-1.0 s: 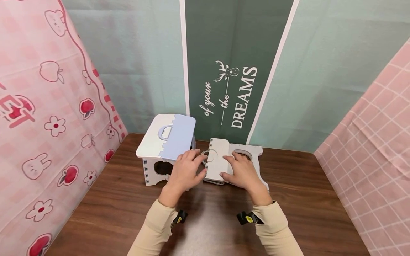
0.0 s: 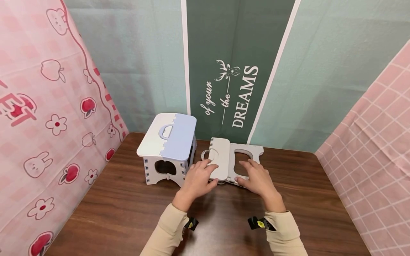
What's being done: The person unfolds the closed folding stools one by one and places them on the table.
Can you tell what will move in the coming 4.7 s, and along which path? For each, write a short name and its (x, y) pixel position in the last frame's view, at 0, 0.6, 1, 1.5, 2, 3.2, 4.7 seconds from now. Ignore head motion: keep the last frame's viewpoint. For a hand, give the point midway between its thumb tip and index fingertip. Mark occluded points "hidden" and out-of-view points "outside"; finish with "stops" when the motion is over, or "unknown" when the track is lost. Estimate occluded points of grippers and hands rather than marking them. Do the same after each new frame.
right hand: (243, 171) (253, 176) (259, 180) (264, 182) (267, 185) (265, 190) (264, 193)

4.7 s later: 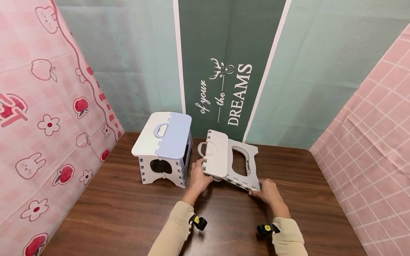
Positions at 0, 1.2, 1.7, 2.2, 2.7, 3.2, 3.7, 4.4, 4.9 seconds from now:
gray and white folding stool: (232, 160) (233, 156) (234, 154) (235, 152) (237, 152) (238, 151) (239, 151) (242, 151) (246, 151)
left hand: (211, 170) (220, 161) (223, 159) (227, 158) (233, 157) (239, 157) (242, 155) (251, 155) (257, 155)
right hand: (260, 191) (257, 191) (256, 190) (254, 190) (253, 191) (254, 191) (252, 192) (252, 195) (249, 196)

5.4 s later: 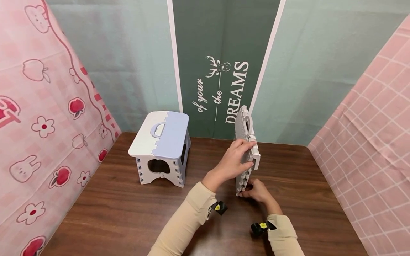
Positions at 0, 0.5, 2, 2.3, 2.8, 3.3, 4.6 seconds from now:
left hand: (260, 153) (258, 153) (260, 153) (260, 154) (259, 157) (248, 165) (247, 177)
right hand: (246, 194) (246, 192) (248, 184) stops

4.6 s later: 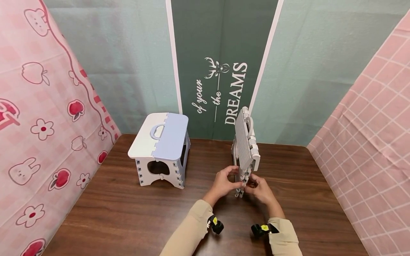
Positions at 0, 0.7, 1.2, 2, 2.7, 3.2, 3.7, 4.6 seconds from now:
left hand: (247, 177) (246, 179) (243, 178) (241, 177) (237, 175) (236, 175) (235, 176) (232, 175)
right hand: (248, 185) (248, 185) (249, 186) (255, 186) (257, 185) (259, 185) (261, 183) (264, 183)

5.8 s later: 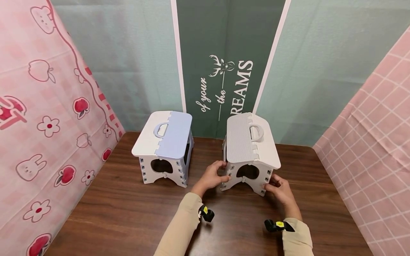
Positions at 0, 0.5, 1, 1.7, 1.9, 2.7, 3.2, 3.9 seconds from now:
left hand: (234, 174) (234, 173) (233, 168) (236, 159) (239, 158) (253, 161) stops
right hand: (269, 183) (269, 184) (273, 179) (282, 171) (281, 168) (268, 160) stops

